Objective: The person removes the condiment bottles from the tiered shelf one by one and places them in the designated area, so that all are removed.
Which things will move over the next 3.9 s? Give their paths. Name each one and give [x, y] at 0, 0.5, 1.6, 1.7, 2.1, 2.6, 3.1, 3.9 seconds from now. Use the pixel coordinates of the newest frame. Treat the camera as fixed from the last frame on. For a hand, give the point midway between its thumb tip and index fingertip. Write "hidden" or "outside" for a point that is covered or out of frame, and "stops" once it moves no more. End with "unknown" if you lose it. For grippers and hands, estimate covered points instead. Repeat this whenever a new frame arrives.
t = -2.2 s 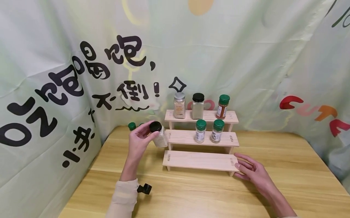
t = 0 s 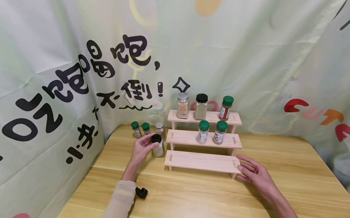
left hand: [159, 139] [158, 137] [166, 135] [168, 135] [177, 137] [188, 133] [199, 127] [208, 125]

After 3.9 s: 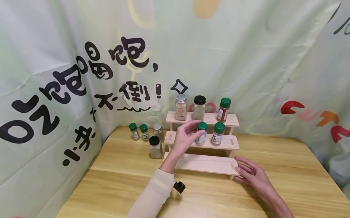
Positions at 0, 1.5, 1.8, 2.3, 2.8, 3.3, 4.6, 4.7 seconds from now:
green-capped bottle of pale spice: [201, 134] [189, 140] [181, 141] [174, 143] [167, 144] [156, 141] [141, 140] [141, 141]
left hand: [206, 127] [191, 134] [183, 135] [174, 137] [166, 138] [154, 134] [139, 135] [140, 135]

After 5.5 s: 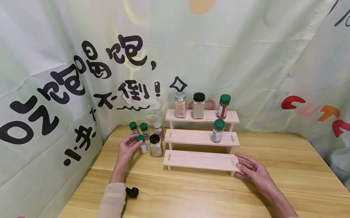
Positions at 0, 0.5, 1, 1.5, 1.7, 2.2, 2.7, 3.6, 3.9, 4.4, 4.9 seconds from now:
left hand: [142, 139] [142, 140] [141, 136] [144, 133] [147, 133] [158, 136] [167, 138] [186, 139] [191, 137] [197, 134] [202, 131]

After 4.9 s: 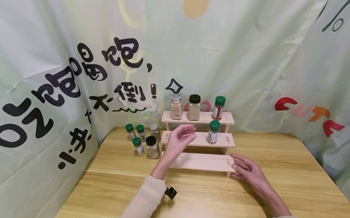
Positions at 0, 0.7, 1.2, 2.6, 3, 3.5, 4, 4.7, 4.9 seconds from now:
green-capped bottle of brown spice: [214, 132] [214, 132] [213, 132] [212, 137] [211, 139] [205, 143] [196, 145] [184, 145] [180, 144]
left hand: [198, 132] [210, 129] [217, 127] [218, 129] [216, 132] [209, 136] [201, 138] [187, 139] [183, 138]

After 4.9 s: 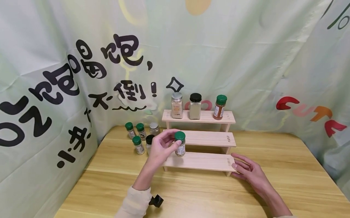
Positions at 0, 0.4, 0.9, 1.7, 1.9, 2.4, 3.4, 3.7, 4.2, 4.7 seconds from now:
green-capped bottle of brown spice: [180, 144] [171, 143] [153, 141] [130, 137] [127, 137] [121, 138] [126, 144] stops
left hand: [183, 137] [172, 137] [154, 135] [129, 130] [125, 130] [119, 131] [125, 139] [126, 139] [126, 140] [123, 135]

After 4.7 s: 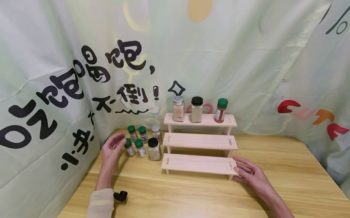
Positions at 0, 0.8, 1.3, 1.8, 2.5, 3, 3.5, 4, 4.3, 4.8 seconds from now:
left hand: [125, 137] [136, 135] [151, 135] [159, 127] [166, 115] [171, 106] [175, 101] [181, 99] stops

